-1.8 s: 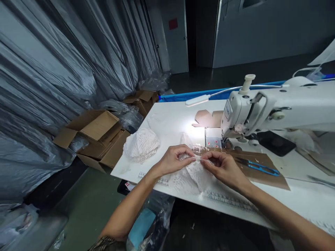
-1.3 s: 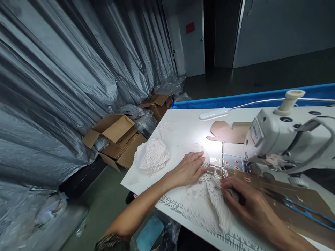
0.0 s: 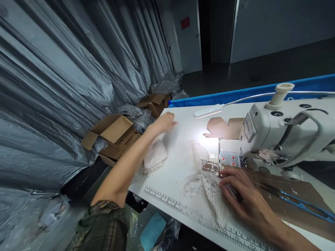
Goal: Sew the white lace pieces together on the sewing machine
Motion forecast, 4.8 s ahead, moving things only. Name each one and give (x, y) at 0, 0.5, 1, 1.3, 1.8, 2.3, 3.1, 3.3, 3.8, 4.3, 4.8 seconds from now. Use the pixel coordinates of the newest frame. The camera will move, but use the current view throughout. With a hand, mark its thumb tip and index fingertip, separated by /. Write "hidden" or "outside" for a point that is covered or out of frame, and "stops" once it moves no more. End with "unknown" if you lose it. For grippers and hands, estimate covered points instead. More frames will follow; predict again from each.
white lace piece: (205, 197) (206, 198) (216, 194) stops
sheer white lace piece: (170, 132) (161, 127) (185, 178) (206, 229) (225, 250) outside outside outside outside outside outside
left hand: (177, 127)/(176, 122) (169, 116)/(167, 116) (192, 179)/(194, 147) (211, 234)/(218, 219) outside outside outside outside outside outside outside
right hand: (224, 191)/(221, 190) (225, 193)/(219, 191) outside outside outside outside outside outside outside outside outside

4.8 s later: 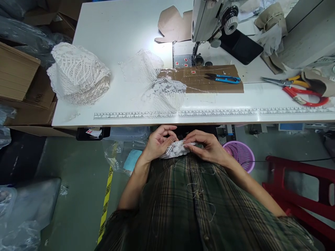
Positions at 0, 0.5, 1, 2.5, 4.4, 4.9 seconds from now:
white lace piece: (176, 149) (178, 146) (184, 145) (180, 139) (124, 103) (128, 104)
sheer white lace piece: (176, 146) (177, 144) (182, 142) (178, 136) (121, 99) (124, 101)
left hand: (178, 138)/(176, 130) (177, 147)/(179, 138) (177, 142)/(179, 145) (177, 141)/(172, 140) (132, 81)/(132, 82) (134, 85)/(136, 86)
right hand: (187, 147)/(183, 147) (187, 148)/(185, 147) (188, 146)/(188, 145) (185, 139)/(188, 141) unknown

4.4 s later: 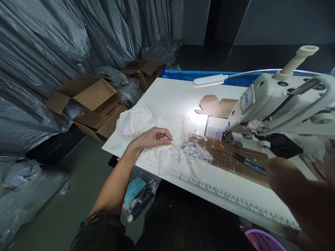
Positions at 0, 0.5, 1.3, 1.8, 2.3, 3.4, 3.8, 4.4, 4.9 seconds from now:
white lace piece: (193, 158) (193, 158) (193, 158) (193, 158) (193, 158) (193, 158) (193, 158) (195, 158) (205, 156)
white lace piece: (160, 158) (161, 158) (161, 158) (161, 154) (166, 152) (160, 156) (163, 154) (161, 152) (175, 152)
sheer white lace piece: (159, 153) (160, 154) (162, 153) (161, 150) (165, 148) (157, 154) (161, 149) (161, 146) (173, 131)
left hand: (172, 144)/(171, 142) (171, 146)/(173, 144) (170, 146)/(169, 147) (169, 144)/(168, 145) (171, 140)/(170, 141) (160, 148)/(158, 147) (167, 142)/(164, 141) (168, 139)/(165, 140) (183, 116)/(179, 117)

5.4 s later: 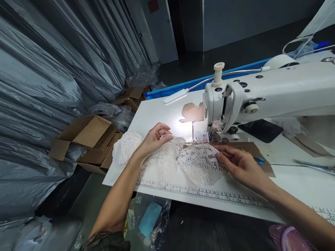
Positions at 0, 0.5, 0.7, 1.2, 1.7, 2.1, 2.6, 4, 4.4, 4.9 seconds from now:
white lace piece: (200, 164) (204, 167) (209, 164) (242, 164) (245, 164) stops
white lace piece: (161, 167) (161, 167) (161, 167) (161, 167) (188, 165) (186, 165) (185, 179) (187, 176) (185, 174) (187, 159)
sheer white lace piece: (166, 150) (171, 156) (183, 159) (172, 192) (172, 182) (176, 184) (178, 179) (171, 175) (169, 175) (164, 165)
left hand: (173, 138)/(170, 132) (178, 147)/(179, 142) (181, 155)/(182, 156) (167, 181)/(173, 183) (176, 187)/(178, 188) (181, 184)/(183, 185) (183, 168)/(187, 170) (183, 163)/(180, 162) (181, 163)/(178, 162) (175, 152)/(172, 152)
right hand: (215, 155)/(208, 148) (222, 156)/(215, 143) (224, 155)/(218, 137) (247, 155)/(240, 141) (192, 152)/(192, 153) (193, 156)/(191, 157) (193, 163)/(185, 150) (187, 164)/(191, 167) (188, 165)/(192, 167) (196, 151)/(194, 150)

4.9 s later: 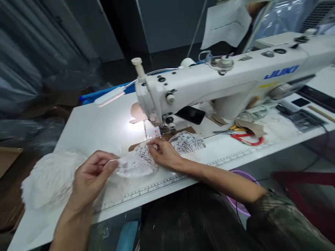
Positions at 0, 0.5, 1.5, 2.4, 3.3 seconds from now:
white lace piece: (187, 144) (188, 142) (209, 145) (177, 151) (175, 162)
white lace piece: (140, 160) (146, 154) stops
sheer white lace piece: (118, 178) (112, 179) (114, 180) (119, 163) (119, 163)
blue thread snips: hidden hidden (185, 140) hidden (220, 133)
left hand: (123, 158)/(119, 160) (133, 134)/(131, 134) (128, 168)/(126, 163) (175, 168)/(180, 159) (172, 167)/(173, 166)
right hand: (150, 150)/(148, 149) (182, 152)/(175, 152) (211, 135)/(212, 139) (186, 150)/(181, 133) (200, 140)/(193, 130)

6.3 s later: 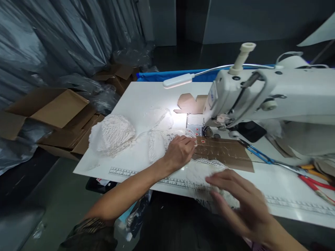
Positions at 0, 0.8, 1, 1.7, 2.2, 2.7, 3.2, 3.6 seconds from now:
white lace piece: (179, 141) (191, 152) (191, 152) (191, 153) (192, 154) (197, 150) (196, 157) (199, 163)
left hand: (195, 148)/(197, 146) (199, 145)/(194, 139) (201, 147)/(195, 139) (200, 145)/(195, 137) (201, 148)/(196, 139) (202, 153)/(199, 140) (204, 154)/(202, 158) (206, 162)/(203, 165)
right hand: (216, 200)/(209, 183) (200, 149)/(198, 145) (200, 146)/(200, 147) (206, 143)/(200, 143) (201, 148)/(200, 149) (205, 148)/(207, 148) (205, 148)/(206, 151) (212, 163)/(213, 162)

